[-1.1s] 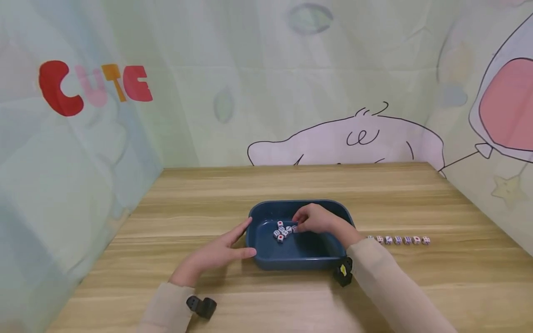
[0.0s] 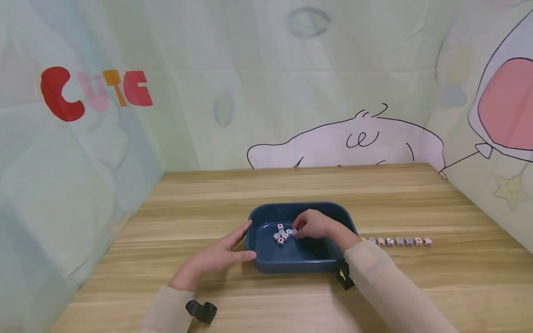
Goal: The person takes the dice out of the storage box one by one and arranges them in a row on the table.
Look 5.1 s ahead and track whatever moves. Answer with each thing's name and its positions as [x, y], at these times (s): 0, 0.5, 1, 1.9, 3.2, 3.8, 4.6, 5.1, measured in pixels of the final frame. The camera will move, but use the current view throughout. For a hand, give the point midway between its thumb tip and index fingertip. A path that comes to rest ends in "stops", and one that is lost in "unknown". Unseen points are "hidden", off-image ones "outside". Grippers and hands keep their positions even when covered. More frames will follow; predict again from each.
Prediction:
white die with blue and red pips: [294, 232] [296, 231] [306, 224] [385, 219] [439, 237] [437, 241] stops
right hand: [285, 233] [286, 231] [294, 225] [371, 220] [426, 236] [423, 240] [416, 219] [365, 209]

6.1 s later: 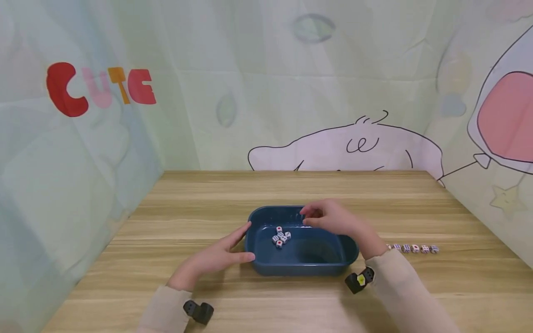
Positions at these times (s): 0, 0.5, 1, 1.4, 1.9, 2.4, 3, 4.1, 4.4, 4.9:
white die with blue and red pips: [287, 235] [287, 235] [287, 235] [287, 235] [287, 235] [288, 234] [292, 229] [408, 230] [436, 236] [445, 249]
right hand: [292, 219] [280, 227] [279, 230] [279, 231] [279, 232] [278, 233] [282, 228] [395, 230] [422, 234] [432, 247]

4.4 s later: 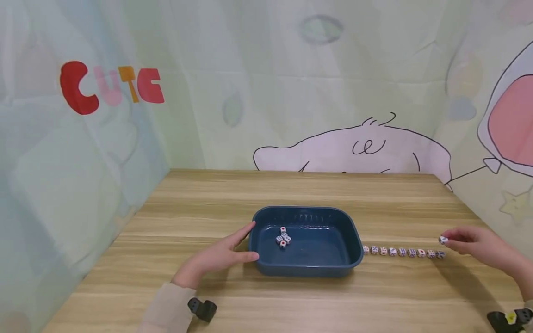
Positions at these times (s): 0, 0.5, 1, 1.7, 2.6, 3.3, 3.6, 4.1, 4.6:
white die with blue and red pips: [443, 240] [452, 254] stops
right hand: [429, 238] [438, 252] [438, 253] [438, 243] [342, 213] [284, 232] [277, 236] [279, 239] [278, 241]

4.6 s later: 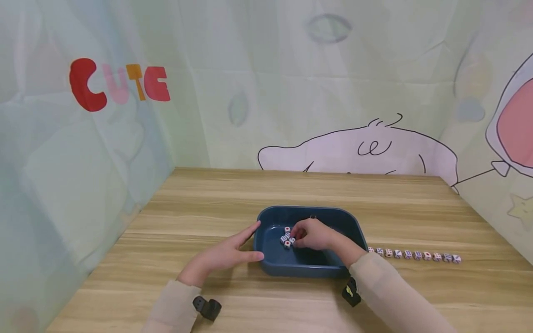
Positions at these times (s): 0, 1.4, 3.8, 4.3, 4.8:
white die with blue and red pips: [292, 240] [373, 216] hidden hidden [467, 259]
right hand: [283, 240] [360, 217] unknown

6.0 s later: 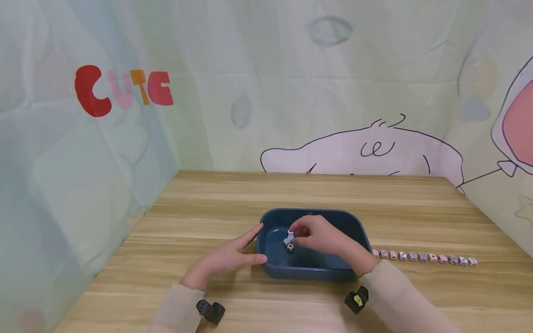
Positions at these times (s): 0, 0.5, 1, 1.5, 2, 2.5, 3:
white die with a large red pip: [290, 247] [290, 247] [290, 247] [289, 247] [299, 238] [329, 231] [385, 230]
right hand: [282, 236] [280, 243] [279, 247] [279, 247] [287, 238] [318, 232] [371, 229]

